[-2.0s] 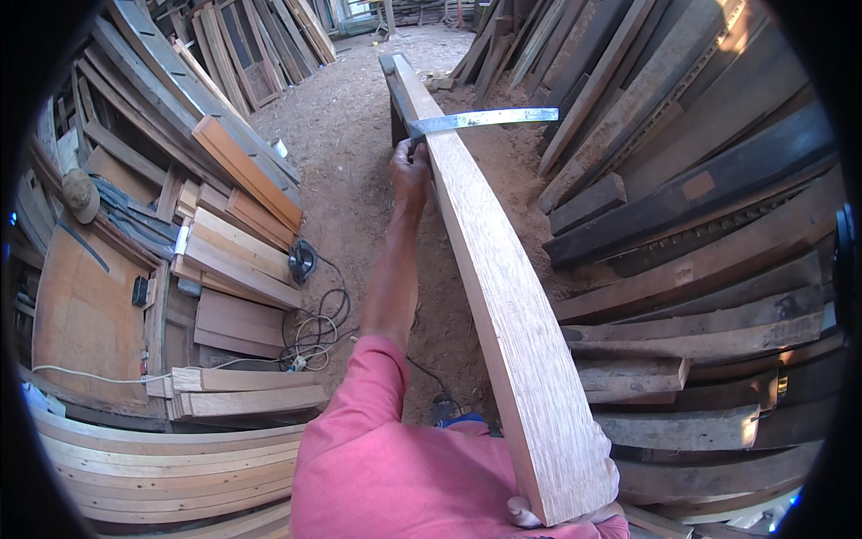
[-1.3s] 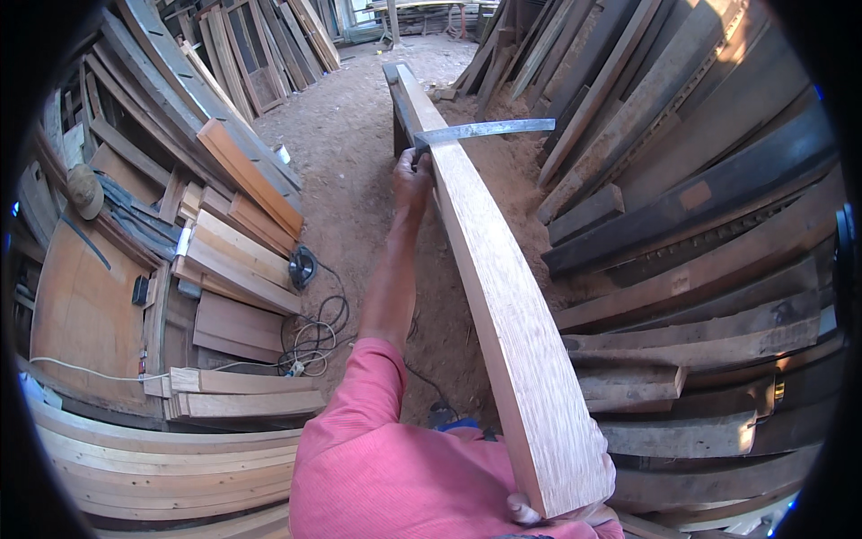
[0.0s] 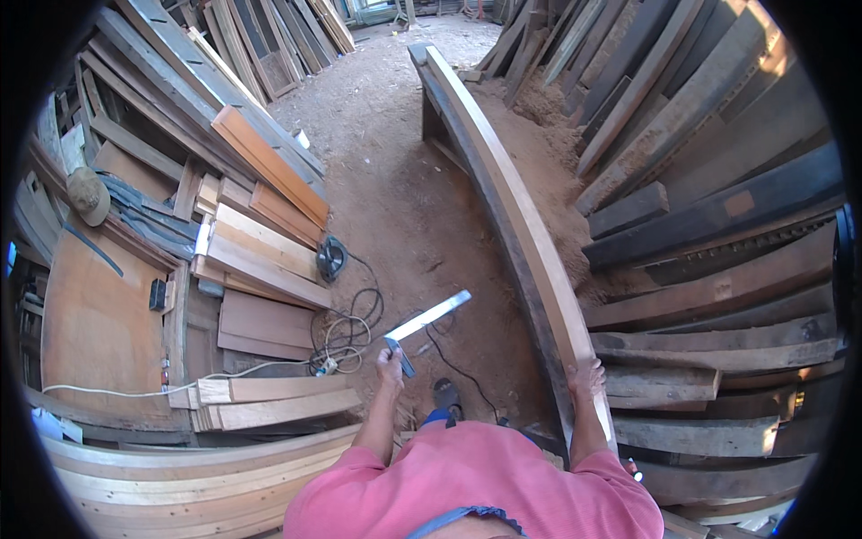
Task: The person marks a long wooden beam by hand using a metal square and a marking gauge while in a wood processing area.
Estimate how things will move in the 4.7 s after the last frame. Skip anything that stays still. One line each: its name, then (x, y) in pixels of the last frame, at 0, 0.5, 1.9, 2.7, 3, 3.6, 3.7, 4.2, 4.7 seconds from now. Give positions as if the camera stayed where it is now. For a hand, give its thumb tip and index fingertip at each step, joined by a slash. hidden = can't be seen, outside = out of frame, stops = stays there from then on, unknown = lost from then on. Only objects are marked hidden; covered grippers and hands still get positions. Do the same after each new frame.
long pale wooden beam: (520, 205) (519, 209) (482, 140) (469, 132) (468, 135) (468, 134) (471, 134) (480, 132) (506, 222)
metal try square: (418, 322) (377, 329) (457, 146) (456, 86) (456, 87) (457, 87) (457, 84) (517, 127) (595, 285)
left hand: (398, 348)/(398, 349) (361, 352)/(361, 352) (435, 158)/(432, 158) (440, 93)/(439, 90) (439, 94)/(439, 90) (440, 95)/(439, 93) (440, 94)/(439, 94) (502, 127)/(504, 122) (486, 179)/(502, 178)
right hand: (571, 369)/(596, 363) (569, 364)/(595, 362) (488, 180)/(508, 172) (474, 149)/(489, 144) (475, 151)/(488, 144) (475, 152)/(490, 147) (474, 151)/(490, 147) (503, 127)/(505, 133) (607, 266)/(604, 268)

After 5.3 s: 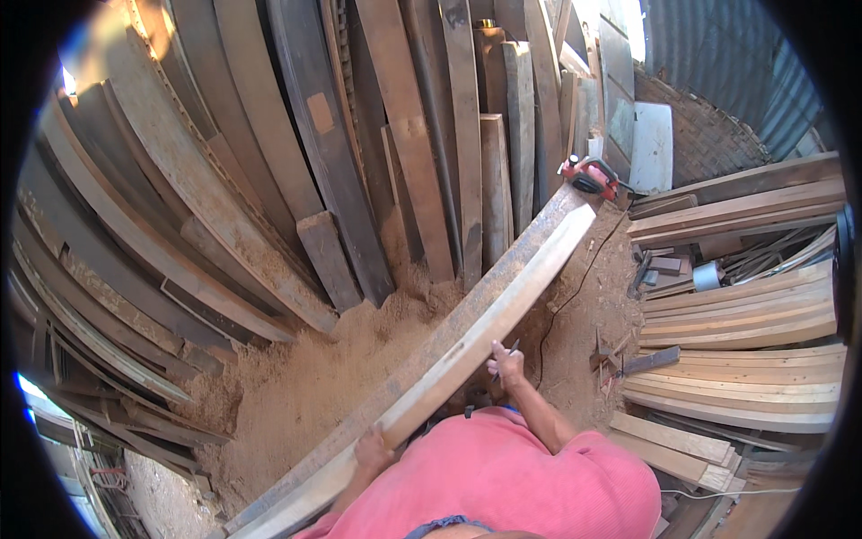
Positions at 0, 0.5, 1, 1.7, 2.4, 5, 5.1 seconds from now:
long pale wooden beam: (431, 391) (424, 410) (418, 397) (505, 288) stops
metal try square: (512, 350) (508, 362) (524, 357) (537, 408) (587, 402) stops
left hand: (392, 452)/(378, 426) (401, 463)/(388, 420) (409, 431)/(397, 385) (435, 407)/(432, 356) (448, 392)/(438, 352) (518, 333)/(515, 300) (512, 334)/(509, 301)
right hand: (493, 343)/(497, 354) (491, 353)/(494, 360) (505, 358)/(506, 367) (522, 412)/(524, 421) (560, 430)/(558, 434) (813, 343)/(809, 316) (788, 313)/(770, 262)

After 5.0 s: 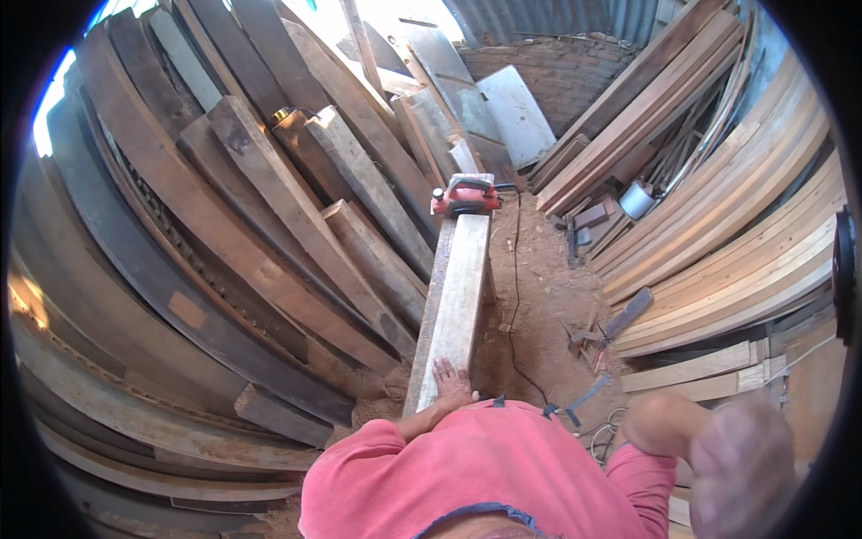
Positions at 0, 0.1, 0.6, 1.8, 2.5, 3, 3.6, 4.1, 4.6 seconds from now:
wooden marking gauge: (589, 337) (589, 337) (589, 337) (589, 337) (595, 336) (593, 313) (561, 306) (528, 326) (523, 321)
left hand: (477, 392)/(457, 364) (473, 395)/(453, 368) (468, 381)/(446, 357) (447, 338)/(429, 303) (458, 328)/(436, 296) (453, 340)/(433, 304) (530, 300)/(531, 281) (492, 311)/(515, 299) (492, 314)/(505, 290)

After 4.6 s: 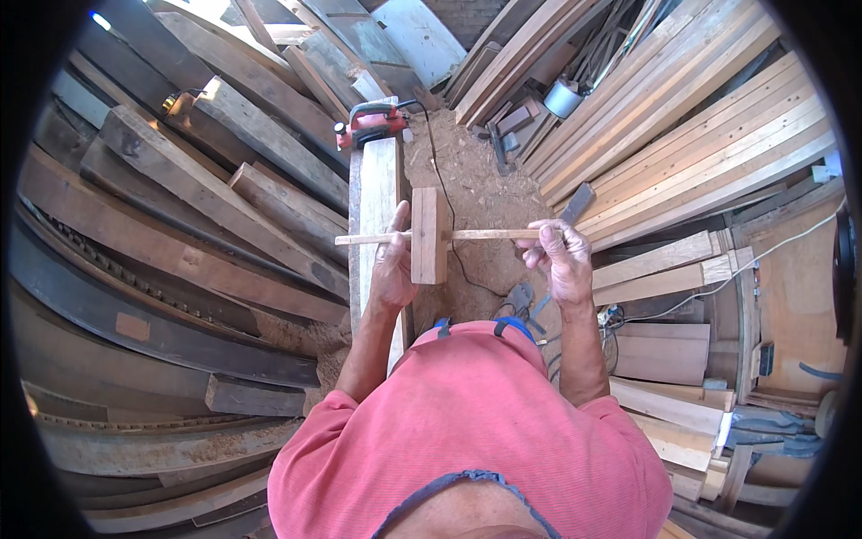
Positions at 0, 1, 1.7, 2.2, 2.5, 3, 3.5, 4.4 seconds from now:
wooden marking gauge: (430, 236) (425, 230) (399, 239) (391, 225) (386, 242) (346, 249) (369, 278) (346, 292)
left hand: (394, 234)/(410, 206) (401, 240)/(398, 205) (363, 237)/(374, 228) (373, 256)/(370, 215) (370, 242)/(372, 228) (331, 245)/(356, 234) (349, 271)/(364, 270) (340, 287)/(349, 283)
right hand: (545, 228)/(532, 226) (535, 228)/(528, 220) (468, 284)/(466, 275) (443, 292)/(443, 283) (436, 304)/(428, 303) (490, 304)/(492, 308) (526, 349)/(529, 351) (536, 333)/(542, 331)

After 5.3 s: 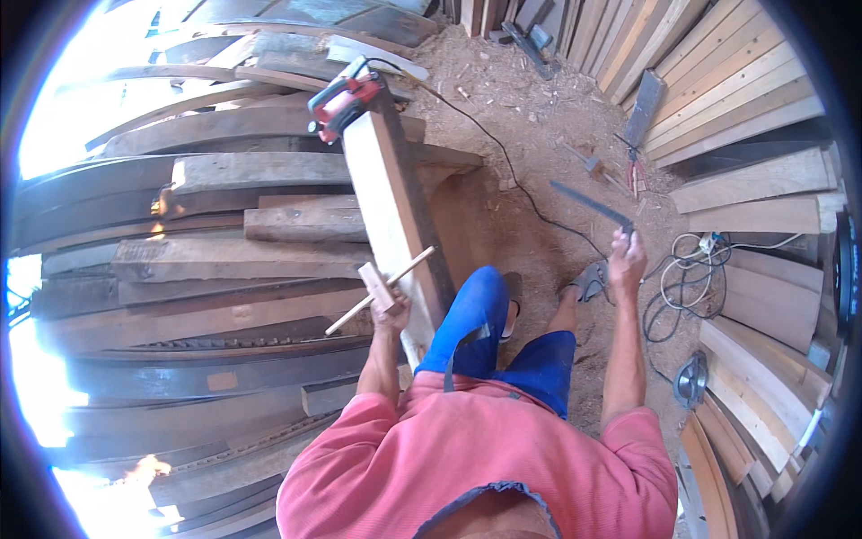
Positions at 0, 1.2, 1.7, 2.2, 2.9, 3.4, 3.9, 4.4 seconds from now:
metal try square: (602, 212) (549, 341) (552, 340) (552, 335) (551, 336) (554, 338) (595, 318) (540, 324)
wooden marking gauge: (379, 288) (380, 344) (392, 336) (392, 333) (395, 331) (396, 331) (396, 335) (399, 352)
left hand: (377, 289)/(383, 286) (373, 338)/(385, 347) (388, 328)/(399, 342) (389, 328)/(400, 343) (392, 326)/(402, 337) (393, 325)/(402, 337) (394, 328)/(407, 342) (403, 334)/(420, 347)
right hand: (622, 237)/(621, 233) (553, 457)/(550, 448) (549, 452)/(548, 443) (543, 450)/(543, 440) (543, 450)/(543, 441) (544, 458)/(545, 446) (519, 451)/(530, 436) (459, 409)/(477, 402)

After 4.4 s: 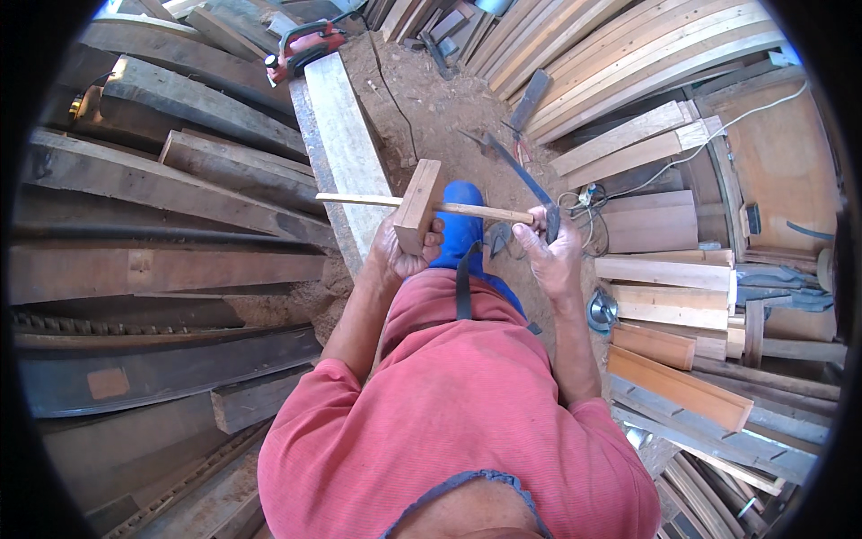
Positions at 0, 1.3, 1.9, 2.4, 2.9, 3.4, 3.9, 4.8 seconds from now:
metal try square: (529, 182) (548, 215) (542, 219) (548, 218) (565, 238) stops
wooden marking gauge: (419, 205) (463, 220) (452, 217) (431, 215) (428, 200) stops
left hand: (408, 200)/(435, 203) (448, 205)/(461, 182) (431, 199)/(451, 181) (429, 201)/(440, 164) (412, 192)/(438, 178) (412, 191)/(438, 181) stops
right hand: (517, 226)/(529, 217) (571, 241)/(557, 246) (558, 253)/(546, 255) (573, 259)/(566, 250) (638, 277)/(629, 274) (636, 274)/(627, 270) (631, 275)/(623, 273) (627, 274)/(618, 271)

